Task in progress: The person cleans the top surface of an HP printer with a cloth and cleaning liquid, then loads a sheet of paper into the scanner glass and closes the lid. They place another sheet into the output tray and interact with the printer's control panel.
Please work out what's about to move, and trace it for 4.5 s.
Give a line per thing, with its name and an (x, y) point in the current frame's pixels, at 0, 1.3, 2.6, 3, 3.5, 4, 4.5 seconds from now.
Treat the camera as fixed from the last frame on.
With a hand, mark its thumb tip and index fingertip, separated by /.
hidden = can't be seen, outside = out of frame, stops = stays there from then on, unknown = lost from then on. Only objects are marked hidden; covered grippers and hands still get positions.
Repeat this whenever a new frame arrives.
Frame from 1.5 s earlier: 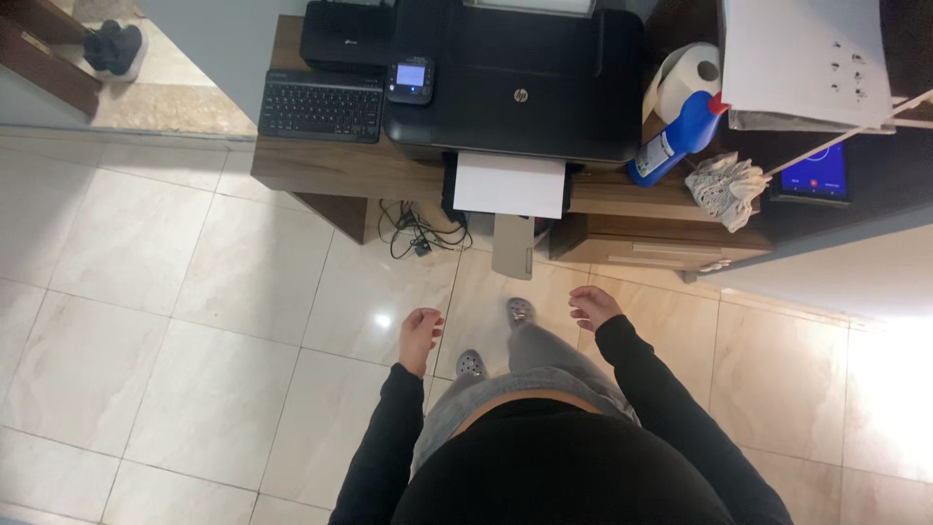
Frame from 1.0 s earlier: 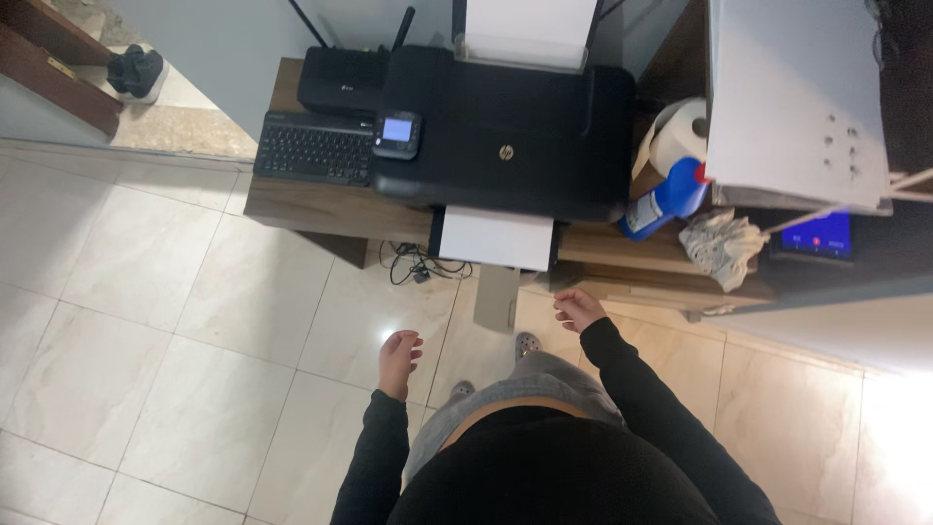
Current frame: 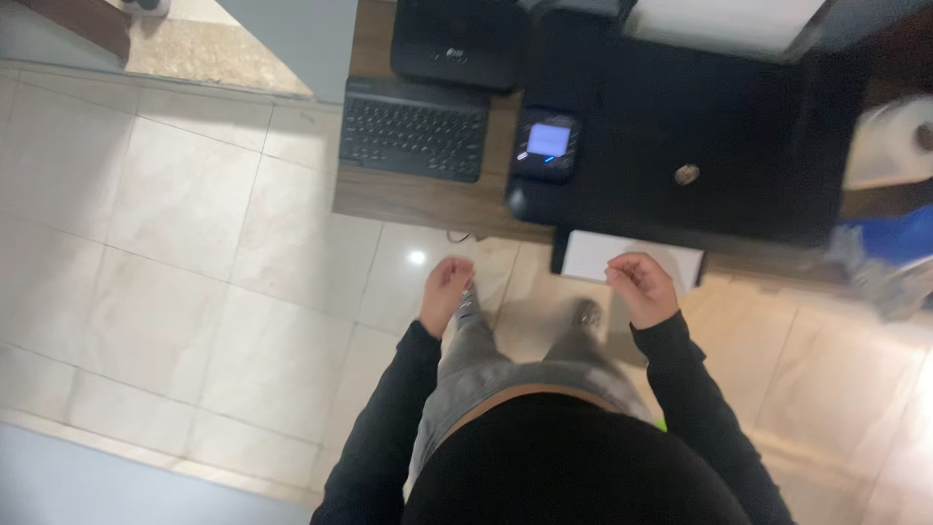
thin stack of white printer paper: (722, 22) (722, 22) (722, 22) (722, 22) (722, 22) (722, 22) outside
left hand: (468, 268)/(472, 268) (492, 172)/(503, 99) (497, 175)/(506, 106) (495, 173)/(505, 107) (497, 174)/(505, 102) (570, 9)/outside outside
right hand: (611, 273)/(612, 267) (523, 177)/(552, 110) (529, 178)/(549, 127) (529, 177)/(546, 125) (533, 167)/(553, 121) (604, 215)/(613, 197) (635, 228)/(642, 216)

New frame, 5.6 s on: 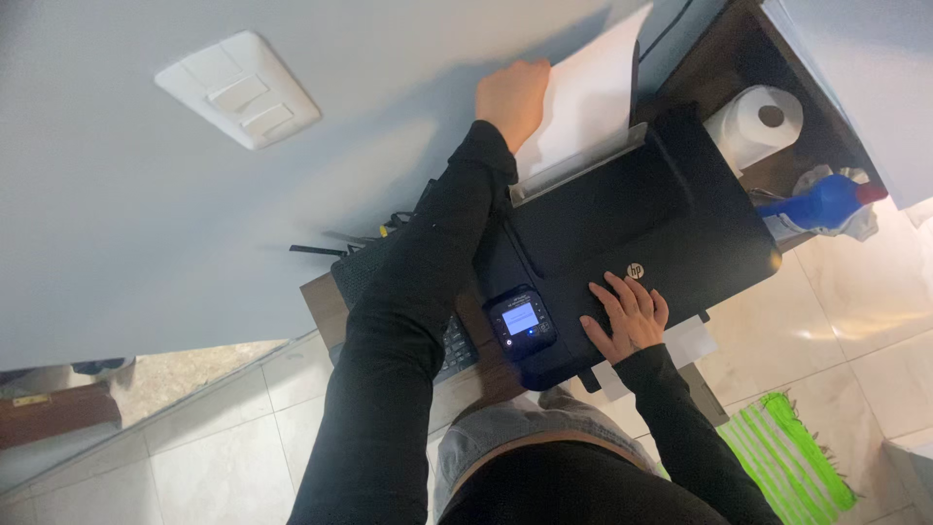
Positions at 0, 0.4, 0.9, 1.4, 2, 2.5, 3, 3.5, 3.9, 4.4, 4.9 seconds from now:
thin stack of white printer paper: (580, 102) (580, 98) (582, 101) (612, 112) (595, 120) (599, 124) (585, 118) (592, 212) stops
left hand: (530, 83)/(535, 78) (529, 73)/(534, 55) (525, 73)/(533, 43) (538, 77)/(553, 30) (519, 66)/(522, 45) (526, 85)/(536, 45) (522, 82)/(519, 40) (506, 258)/(497, 240) (516, 368)/(514, 355) (598, 414)/(599, 399) (598, 455)/(592, 434)
right hand: (586, 323)/(595, 288) (589, 323)/(599, 288) (588, 321)/(597, 284) (600, 325)/(609, 289) (604, 322)/(612, 289) (602, 321)/(610, 287) (603, 318)/(611, 285) (599, 314)/(605, 280) (620, 350)/(625, 325) (661, 422)/(661, 407) (711, 430)/(701, 414)

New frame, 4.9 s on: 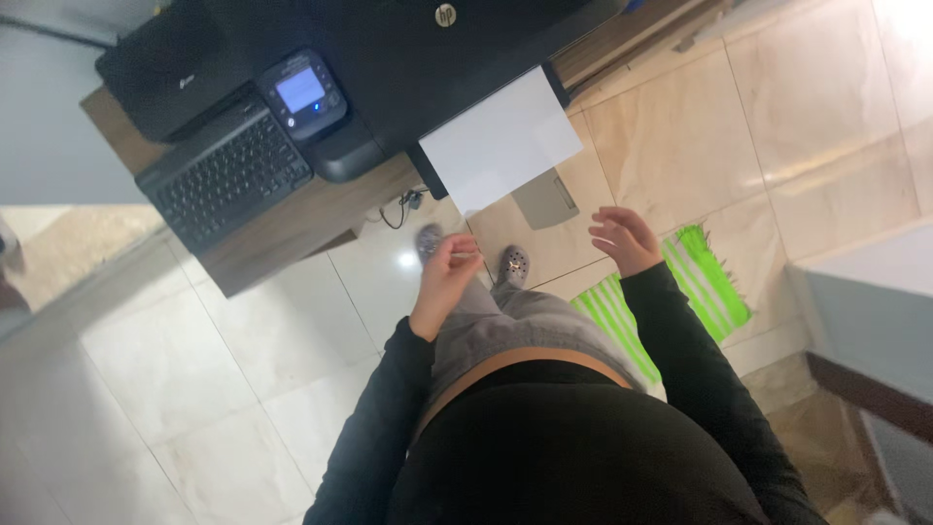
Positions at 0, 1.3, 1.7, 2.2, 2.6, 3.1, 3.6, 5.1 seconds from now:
blank white sheet: (501, 141) (500, 172) (507, 184) (574, 164) (565, 24) (496, 43) (550, 123) (657, 12)
black HP scanner lid: (449, 29) (449, 29) (449, 29) (449, 29) (449, 29) (449, 29) (449, 29) outside
left hand: (478, 256)/(474, 239) (459, 218)/(463, 221) (460, 232)/(460, 216) (385, 169)/(385, 168) (416, 124)/(416, 128) (395, 117)/(396, 122) (456, 172)/(456, 161) (427, 157)/(437, 114)
right hand: (612, 224)/(605, 212) (582, 173)/(571, 160) (583, 167)/(581, 156) outside outside (580, 62)/(572, 46) (614, 105)/(603, 83) (719, 130)/(721, 106)

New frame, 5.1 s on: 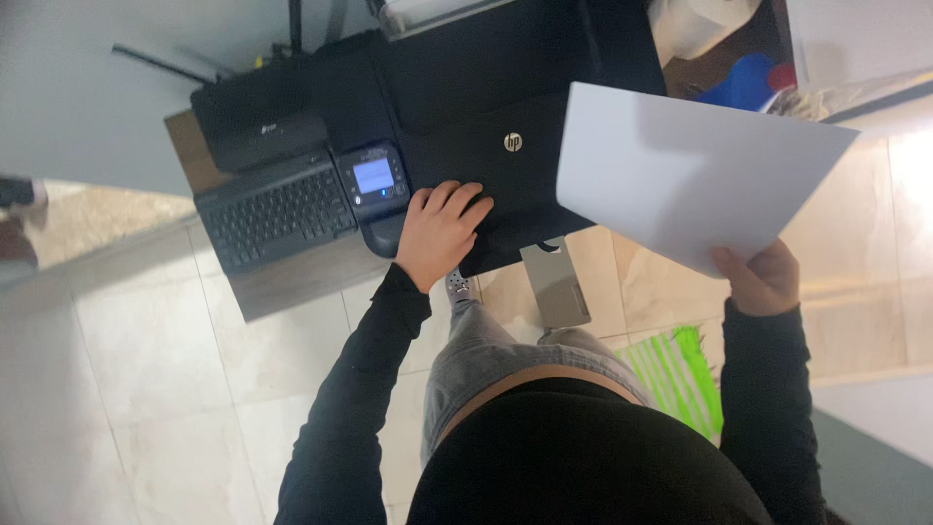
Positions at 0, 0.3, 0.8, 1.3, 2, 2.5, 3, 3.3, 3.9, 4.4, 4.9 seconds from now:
blank white sheet: (685, 172) (730, 191) (762, 198) (774, 200) (865, 92) (820, 55) (819, 30) stops
black HP scanner lid: (503, 124) (514, 80) outside (535, 68) outside outside outside outside outside (487, 62) (506, 118)
white paper page: hidden hidden (506, 88) (506, 88) (506, 88) (506, 88) (506, 88) (504, 85) (514, 103) (536, 155) hidden
left hand: (472, 232)/(489, 201) (467, 203)/(474, 170) outside (446, 179)/(443, 147) outside outside outside outside (417, 0)/outside (430, 160)/(432, 127) (463, 223)/(463, 189)
right hand: (722, 255)/(726, 236) (755, 281)/(761, 263) (775, 280)/(781, 262) (776, 276)/(780, 260) outside (909, 70)/(900, 55) (797, 86)/(867, 52) (525, 147)/(532, 108) (533, 181)/(544, 130) (557, 238)/(562, 189) (606, 269)/(610, 241)

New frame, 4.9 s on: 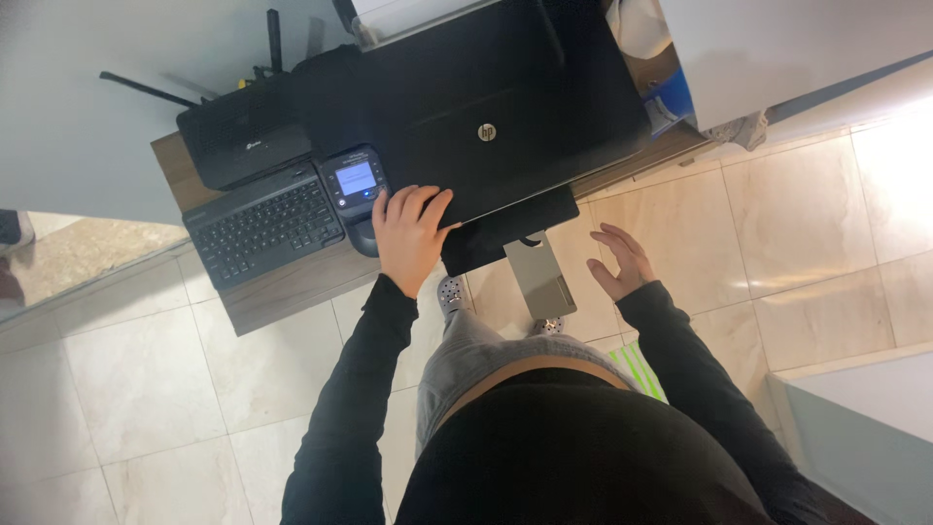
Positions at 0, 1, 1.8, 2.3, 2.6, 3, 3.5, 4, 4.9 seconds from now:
blank white sheet: (773, 51) (773, 51) (540, 143) (548, 142) stops
black HP scanner lid: (488, 117) (484, 90) stops
white sheet with small printed pictures: (817, 11) (817, 11) (817, 11) (817, 11) outside outside outside outside (563, 119)
left hand: (452, 226)/(449, 193) (489, 270)/(490, 258) (460, 206)/(454, 187) (459, 226)/(443, 207) (449, 242)/(434, 229) (468, 243)/(458, 230) (473, 244)/(463, 229) (473, 247)/(464, 234) (533, 202)/(526, 209)
right hand: (594, 265)/(595, 237) (714, 138)/(739, 100) (618, 242)/(608, 232) (752, 70)/(782, 38) (785, 41)/(779, 38) (786, 38)/(787, 43) (820, 31)/(824, 11) (799, 43)/(803, 40) (547, 238)/(560, 225)

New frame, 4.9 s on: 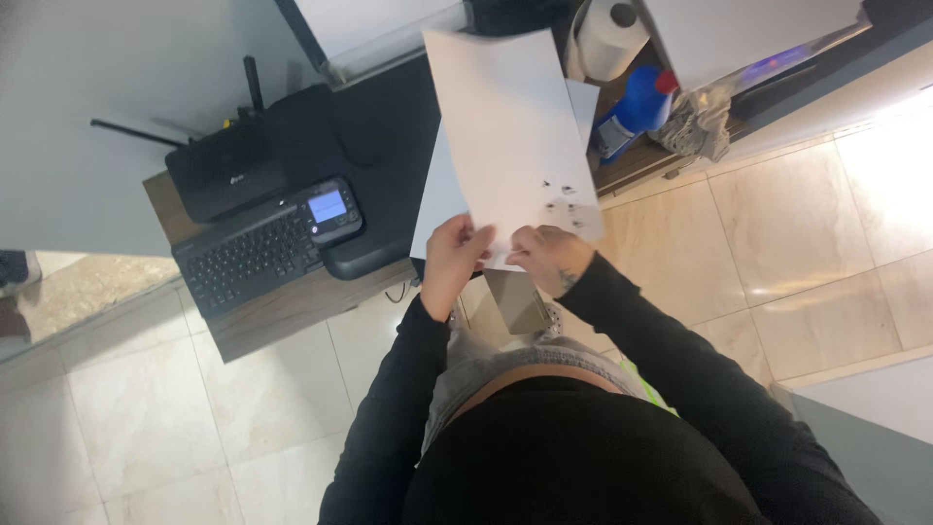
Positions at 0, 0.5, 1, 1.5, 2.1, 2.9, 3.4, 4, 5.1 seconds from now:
blank white sheet: (439, 197) (439, 197) (439, 197) (439, 197) (439, 197) (439, 197) (578, 128) (684, 89) outside
white sheet with small printed pictures: (513, 146) (487, 179) (471, 183) (472, 177) (470, 181) (468, 175) (468, 151) (455, 148) (477, 145)
plain white sheet: (522, 149) (491, 181) (543, 173) (539, 182) (544, 189) (538, 187) (526, 218) (668, 103) outside
left hand: (492, 225)/(488, 231) (446, 254)/(450, 244) (557, 284)/(547, 260) (538, 274)/(536, 260) (532, 267)/(533, 257) (528, 273)/(531, 248) (478, 253)/(476, 240) (453, 250)/(449, 247) (435, 257)/(431, 245)
right hand: (508, 259)/(520, 246) (590, 232)/(585, 224) (569, 245)/(549, 239) (556, 245)/(536, 235) (555, 250)/(535, 242) (544, 256)/(536, 246) (549, 231)/(557, 221) (807, 104)/(803, 104) (591, 206)/(589, 170)

